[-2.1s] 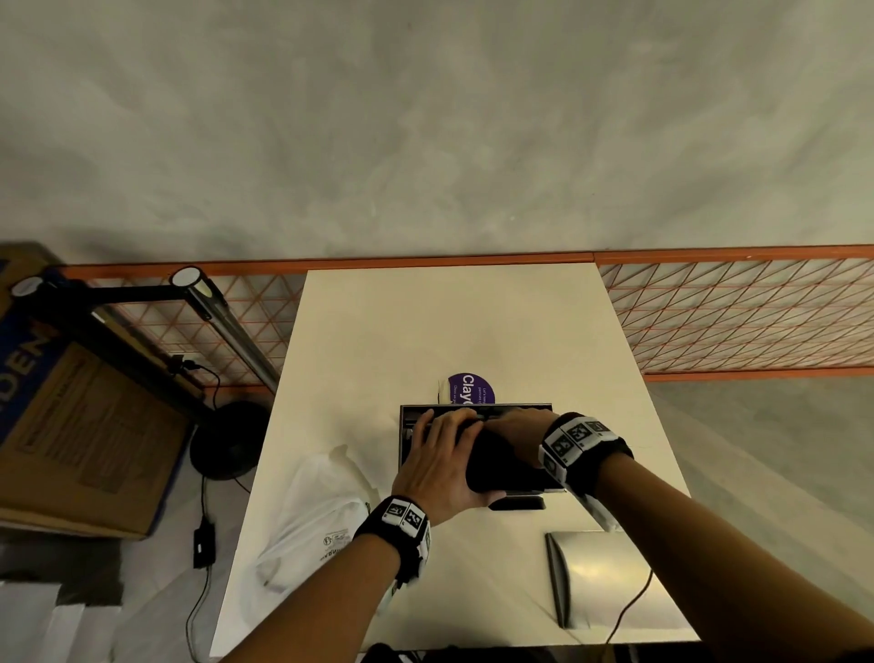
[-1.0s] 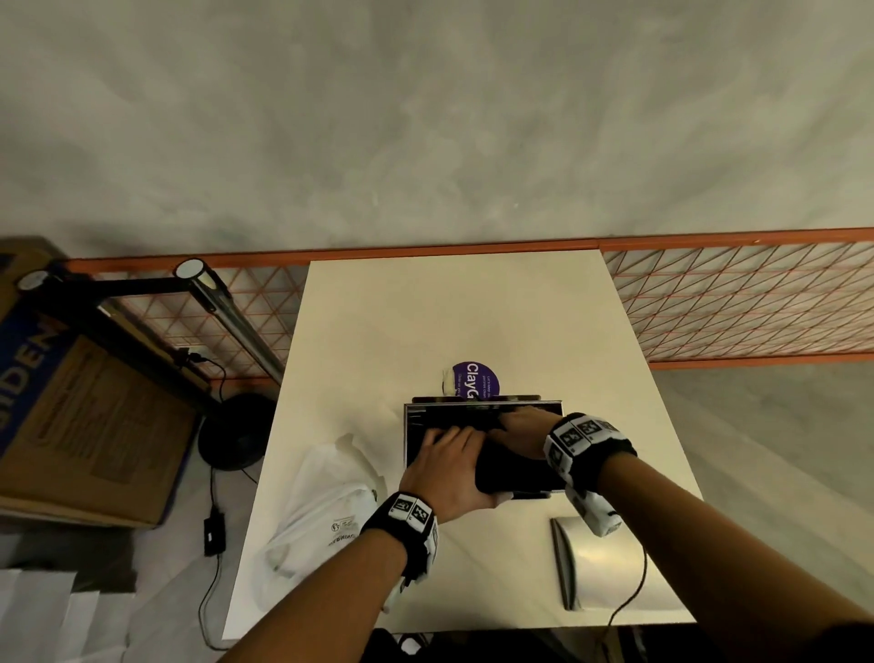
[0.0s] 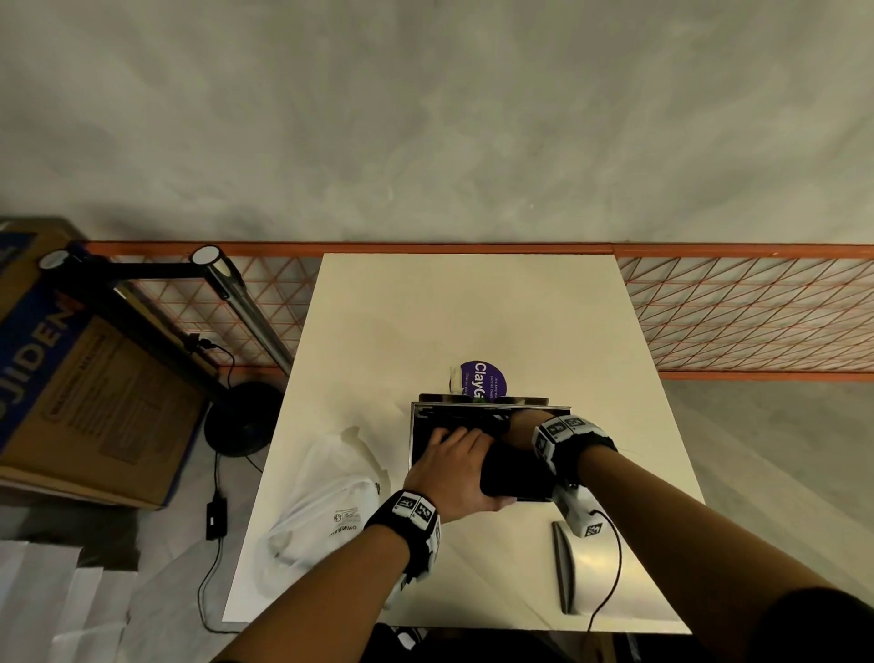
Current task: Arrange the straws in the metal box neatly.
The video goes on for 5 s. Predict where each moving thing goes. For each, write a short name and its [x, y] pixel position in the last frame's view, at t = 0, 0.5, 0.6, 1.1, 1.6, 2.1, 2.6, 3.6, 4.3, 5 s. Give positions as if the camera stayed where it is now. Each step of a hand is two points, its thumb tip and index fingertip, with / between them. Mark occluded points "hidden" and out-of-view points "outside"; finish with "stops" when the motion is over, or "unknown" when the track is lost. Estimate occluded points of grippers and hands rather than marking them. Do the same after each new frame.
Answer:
bunch of black straws: [494, 455] [495, 457] [495, 456] [493, 456] [492, 450] [494, 450] [493, 425] [495, 418] [488, 420] [488, 420]
left hand: [514, 499]/[489, 451] [515, 504]/[490, 454] [514, 504]/[489, 455] [514, 503]/[486, 456] [511, 494]/[485, 453] [510, 487]/[490, 440] [508, 452]/[483, 408] [511, 427]/[496, 408] [477, 454]/[486, 390] [498, 430]/[493, 390]
right hand: [476, 420]/[485, 423] [525, 451]/[494, 408] [514, 451]/[483, 409] [497, 433]/[475, 410] [500, 433]/[486, 419] [512, 432]/[506, 417] [505, 411]/[509, 400] [516, 375]/[510, 400] [517, 417]/[520, 412] [502, 426]/[512, 401]

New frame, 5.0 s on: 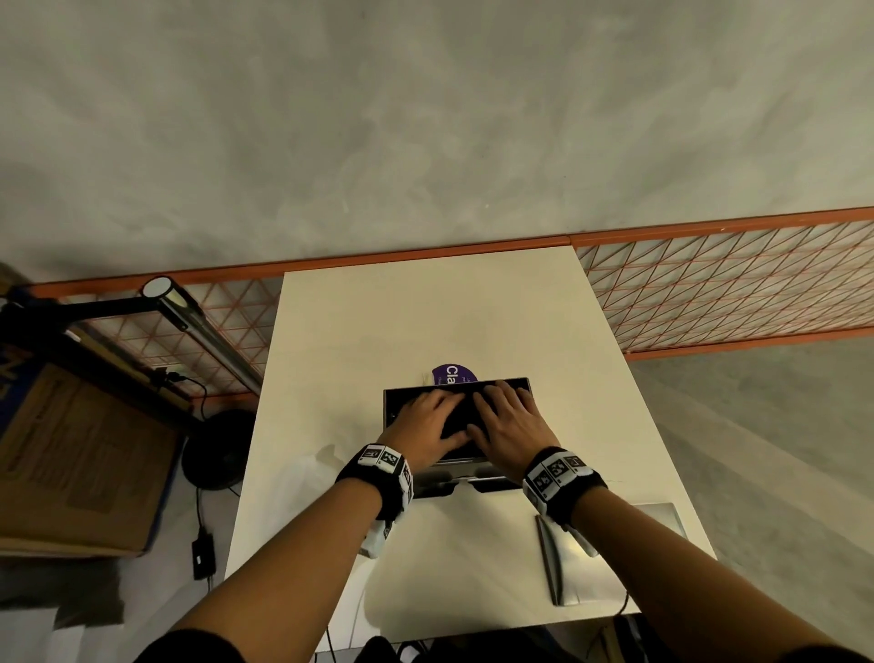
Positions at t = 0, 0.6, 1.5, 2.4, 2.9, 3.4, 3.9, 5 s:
rectangular metal box: [459, 437] [464, 448] [465, 446] [465, 453] [468, 457] [466, 455] stops
bunch of black straws: [459, 422] [464, 447] [463, 447] [465, 457] stops
left hand: [470, 431]/[462, 392] [477, 494]/[466, 442] [482, 495]/[460, 440] [487, 501]/[457, 446] [485, 508]/[456, 455] [483, 505]/[456, 453] [485, 503]/[455, 433] [470, 500]/[453, 437]
right hand: [472, 428]/[481, 401] [471, 451]/[468, 438] [471, 441]/[471, 436] [451, 439]/[445, 416] [447, 442]/[443, 414] [448, 440]/[440, 413] [460, 442]/[460, 428] [473, 508]/[463, 435]

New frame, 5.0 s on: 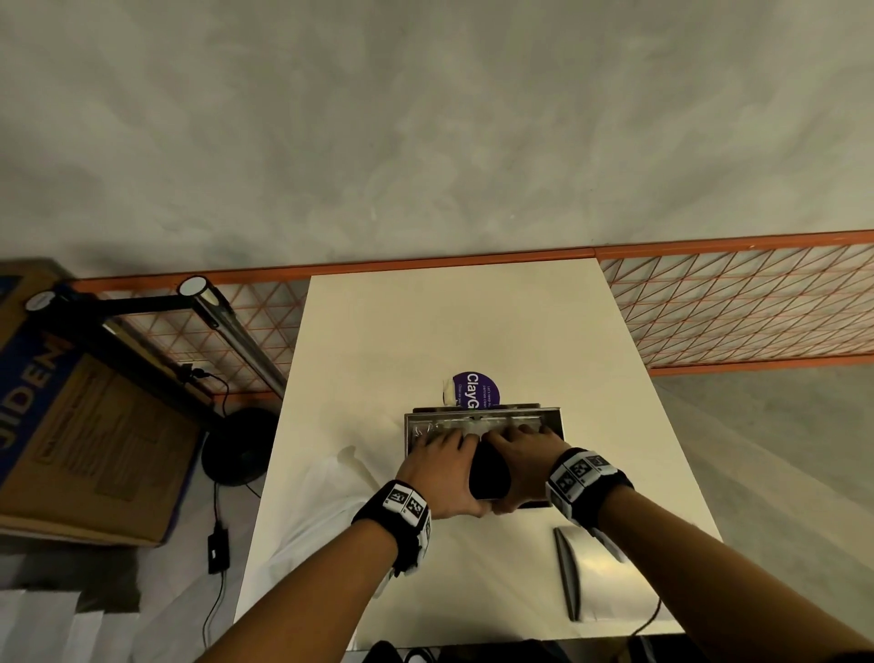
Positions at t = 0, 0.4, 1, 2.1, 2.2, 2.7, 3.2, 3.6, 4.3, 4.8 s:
left hand: [490, 508]/[474, 444] [493, 504]/[477, 441] [492, 510]/[474, 449] [492, 515]/[472, 460] [493, 513]/[472, 456] [495, 511]/[473, 458] [493, 505]/[474, 450] [491, 493]/[481, 437] [494, 504]/[472, 454] [496, 498]/[476, 424]
right hand: [493, 516]/[484, 442] [494, 511]/[486, 438] [466, 478]/[482, 448] [479, 441]/[472, 432] [477, 442]/[477, 436] [479, 434]/[473, 430] [482, 433]/[480, 430] [480, 431]/[465, 414] [470, 438]/[494, 436] [470, 445]/[472, 425]

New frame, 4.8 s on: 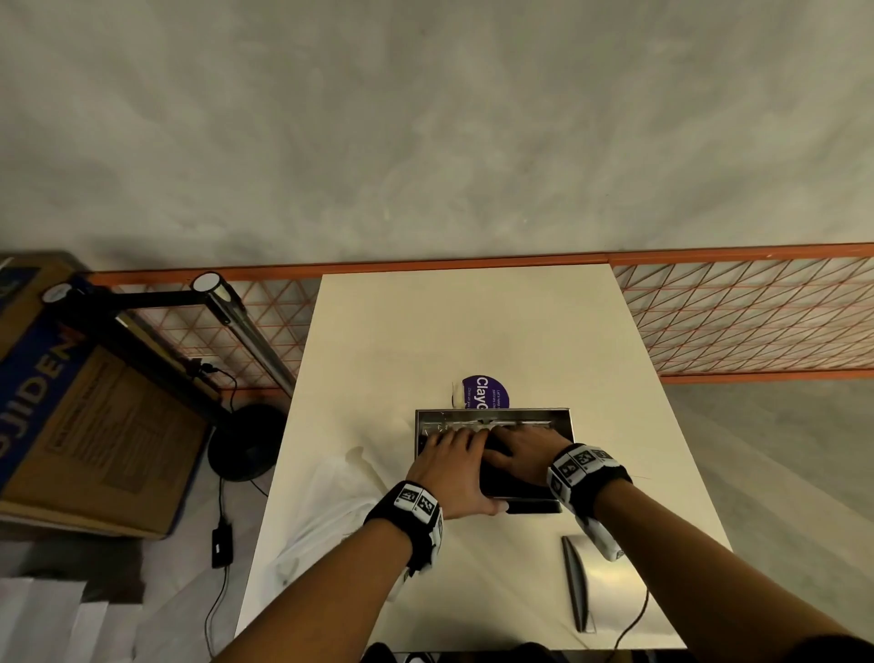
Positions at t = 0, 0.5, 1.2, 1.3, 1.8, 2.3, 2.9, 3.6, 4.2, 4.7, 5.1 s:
left hand: [506, 505]/[487, 428] [506, 495]/[486, 438] [509, 511]/[485, 445] [508, 510]/[484, 446] [508, 513]/[488, 449] [509, 512]/[485, 464] [506, 503]/[492, 447] [502, 511]/[489, 455] [504, 511]/[486, 466] [507, 511]/[485, 463] [503, 503]/[486, 453]
right hand: [480, 450]/[483, 430] [491, 446]/[504, 443] [502, 447]/[508, 451] [520, 442]/[524, 451] [502, 459]/[510, 462] [493, 471]/[504, 467] [494, 469]/[504, 465] [501, 467]/[504, 462] [500, 468]/[506, 466] [490, 465]/[502, 465] [532, 452]/[534, 455]

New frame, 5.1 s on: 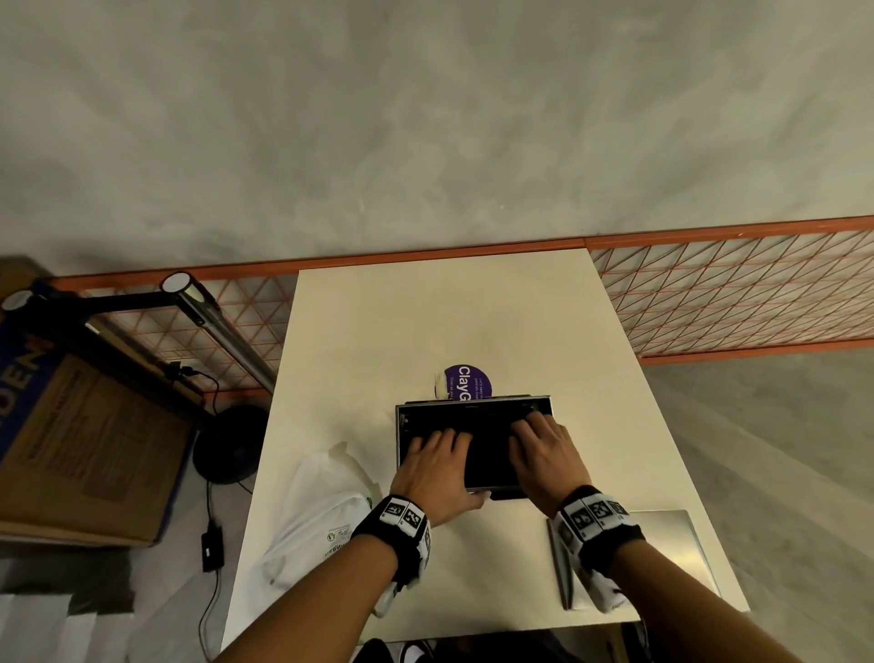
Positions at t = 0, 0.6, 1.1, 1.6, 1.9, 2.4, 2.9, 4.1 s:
left hand: [486, 489]/[468, 441] [483, 490]/[473, 435] [495, 495]/[479, 422] [500, 495]/[472, 440] [496, 500]/[470, 450] [496, 504]/[470, 438] [497, 482]/[466, 438] [495, 498]/[472, 448]
right hand: [512, 437]/[514, 440] [487, 462]/[490, 454] [491, 453]/[497, 455] [475, 436]/[462, 419] [471, 433]/[464, 415] [472, 446]/[476, 439] [491, 450]/[499, 450] [469, 491]/[479, 441]

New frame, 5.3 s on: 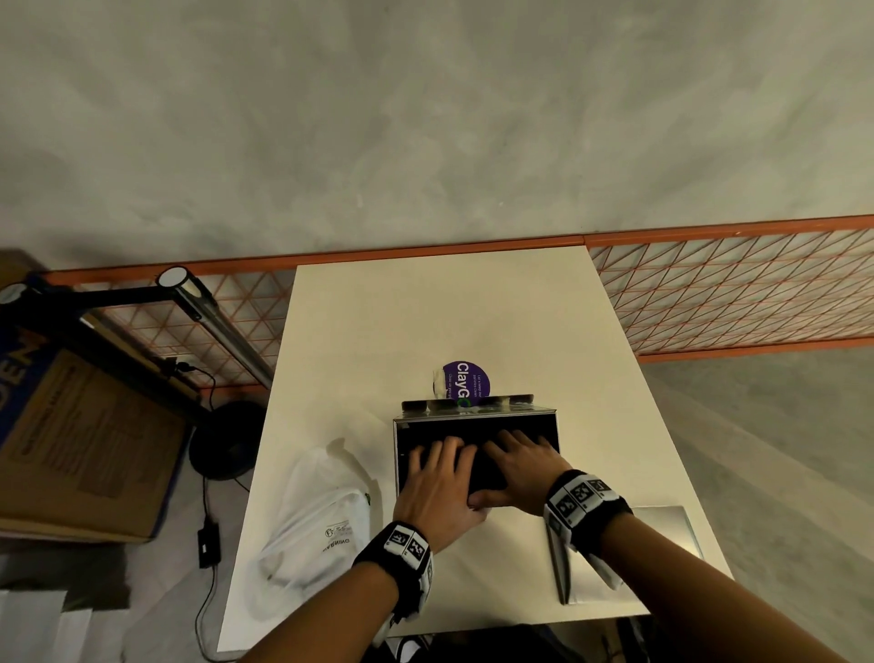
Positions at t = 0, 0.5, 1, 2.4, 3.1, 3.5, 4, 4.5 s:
left hand: [488, 505]/[471, 456] [489, 502]/[472, 439] [488, 506]/[475, 463] [471, 484]/[463, 460] [466, 502]/[468, 471] [464, 500]/[462, 469] [462, 497]/[459, 461] [459, 497]/[453, 472]
right hand: [471, 499]/[484, 446] [467, 457]/[481, 431] [471, 498]/[479, 449] [491, 495]/[478, 468] [497, 503]/[468, 471] [500, 495]/[466, 465] [489, 501]/[464, 470] [489, 499]/[474, 477]

